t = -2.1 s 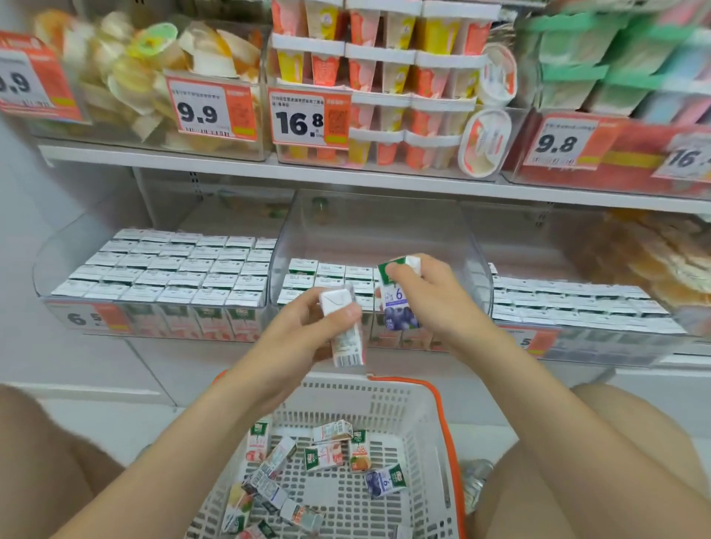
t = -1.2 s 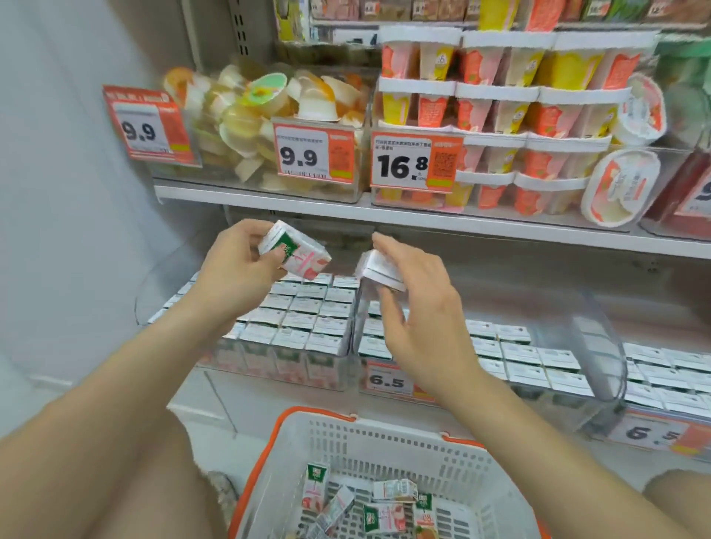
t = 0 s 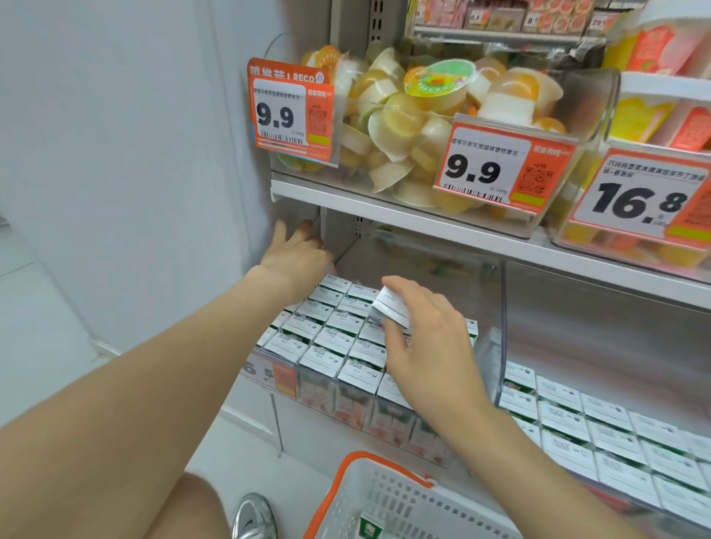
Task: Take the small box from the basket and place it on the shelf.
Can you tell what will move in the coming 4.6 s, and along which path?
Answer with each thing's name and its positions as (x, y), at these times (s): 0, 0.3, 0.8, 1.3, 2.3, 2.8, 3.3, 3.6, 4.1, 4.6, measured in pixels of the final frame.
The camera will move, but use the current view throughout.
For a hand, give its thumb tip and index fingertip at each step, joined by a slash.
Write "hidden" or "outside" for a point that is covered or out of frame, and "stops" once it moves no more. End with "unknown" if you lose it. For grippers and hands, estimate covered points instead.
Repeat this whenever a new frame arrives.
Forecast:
purple grape juice carton: (391, 308) (406, 310) (698, 403) outside outside outside outside stops
left hand: (294, 270)/(323, 260) (311, 286)/(336, 266) (680, 411)/(690, 386) outside outside outside (483, 368)/(487, 370) (352, 319)/(335, 300) (326, 336)/(316, 304) (323, 333)/(315, 301)
right hand: (394, 323)/(385, 278) (411, 326)/(405, 279) outside outside outside outside (609, 451)/(567, 409) (394, 334)/(383, 312) (323, 259)/(329, 270) (318, 250)/(327, 264)

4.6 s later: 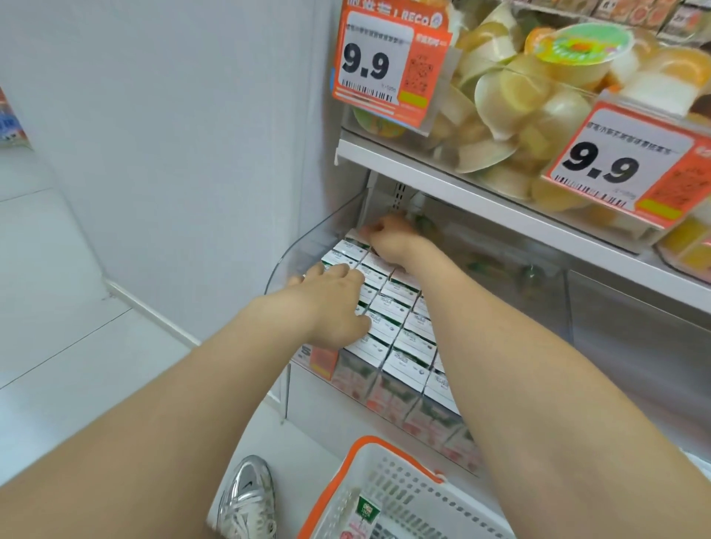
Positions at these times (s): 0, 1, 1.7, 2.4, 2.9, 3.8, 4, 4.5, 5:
left hand: (367, 317)/(357, 281) outside outside outside outside outside outside outside outside
right hand: (363, 225)/(369, 241) outside outside outside outside outside outside outside outside

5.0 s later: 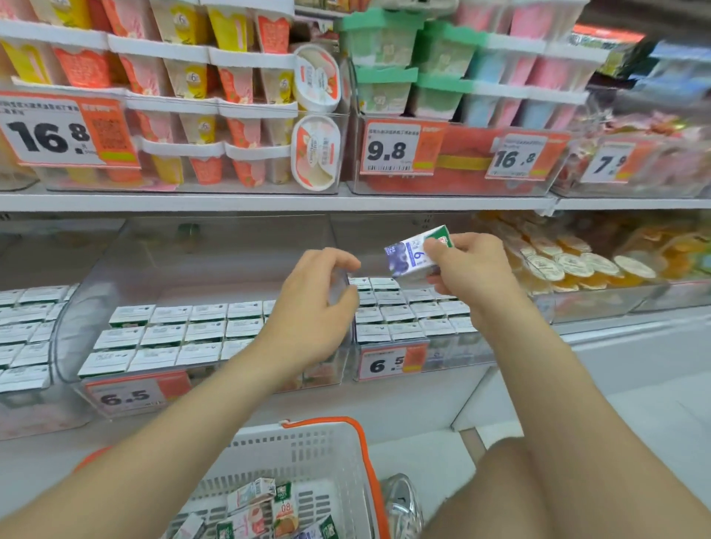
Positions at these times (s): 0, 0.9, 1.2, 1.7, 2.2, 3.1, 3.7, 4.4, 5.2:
purple grape juice carton: (419, 252) (416, 276) (415, 281) stops
purple grape juice carton: outside outside outside outside outside outside outside outside (212, 530)
left hand: (350, 286)/(361, 266) (365, 311)/(364, 278) (223, 305)/(230, 296) (95, 320)/(127, 307) (95, 346)/(80, 284) (114, 385)/(49, 314) outside outside (154, 498)/(161, 510)
right hand: (429, 242)/(428, 253) (413, 277)/(408, 270) (285, 274)/(276, 274) (209, 312)/(209, 304) (160, 313)/(166, 310) (135, 324)/(117, 305) (259, 502)/(255, 510) outside (197, 487)/(249, 478)

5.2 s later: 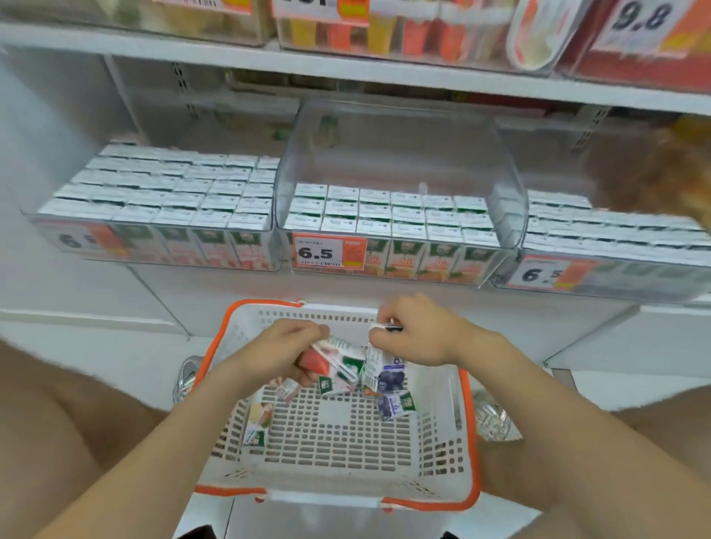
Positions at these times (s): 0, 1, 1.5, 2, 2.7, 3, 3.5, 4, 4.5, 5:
pink peach juice carton: (332, 362) (570, 154) (582, 160) (512, 170) (242, 124) (171, 118) (153, 134) (161, 140) stops
purple grape juice carton: (384, 362) (655, 156) (601, 200) stops
left hand: (331, 332)/(330, 344) (562, 181)/(555, 147) (571, 180)/(565, 148) (501, 172)/(496, 156) (243, 162)/(253, 129) (164, 185)/(142, 136) (138, 193)/(133, 160) (135, 193)/(128, 170) (249, 357)/(239, 345) (254, 417)/(253, 413)
right hand: (368, 331)/(404, 338) (640, 157)/(669, 146) (617, 189)/(619, 202) (534, 171)/(506, 124) (235, 128)/(241, 96) (175, 129)/(175, 92) (140, 127)/(162, 140) (146, 130)/(149, 124) (286, 328)/(279, 346) (350, 392)/(342, 393)

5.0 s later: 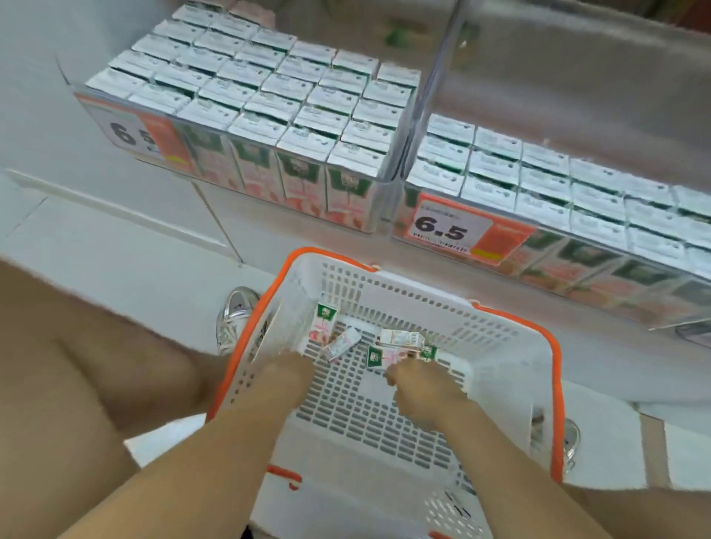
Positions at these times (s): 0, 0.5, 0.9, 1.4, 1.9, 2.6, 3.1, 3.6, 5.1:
orange juice carton: hidden hidden hidden (352, 388) (372, 366) (651, 226) (531, 76) hidden (452, 114)
purple grape juice carton: (441, 398) (433, 399) (424, 410) (415, 410) (421, 386) outside (709, 115) (703, 109) outside
left hand: (296, 377)/(294, 370) (302, 381)/(294, 360) (313, 392)/(315, 370) (359, 412)/(362, 386) (386, 383)/(387, 350) (672, 250)/(645, 189) (542, 92)/(532, 51) (451, 107)/(460, 102) outside
right hand: (408, 387)/(396, 382) (426, 404)/(453, 375) (429, 426)/(435, 406) (421, 431)/(431, 407) (429, 403)/(418, 362) (700, 318)/outside (653, 121)/(697, 88) (658, 130)/(691, 67) outside

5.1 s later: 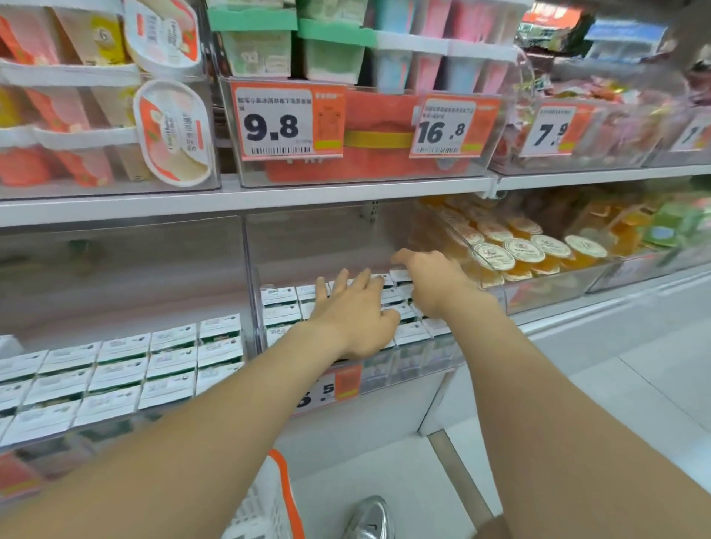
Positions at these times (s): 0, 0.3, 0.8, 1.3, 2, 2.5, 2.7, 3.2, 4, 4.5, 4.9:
purple grape juice carton: (401, 275) (398, 277) (393, 297) hidden hidden hidden hidden hidden hidden hidden hidden
orange juice carton: outside outside outside outside outside outside outside outside (4, 307) (49, 306) (33, 340)
left hand: (387, 309)/(379, 278) (372, 311)/(372, 289) (253, 433)/(299, 385) outside outside outside outside outside outside outside outside
right hand: (429, 283)/(397, 258) (418, 290)/(406, 284) (296, 468)/(300, 475) outside outside outside outside outside outside (18, 305)/(32, 272) (31, 330)/(53, 352)

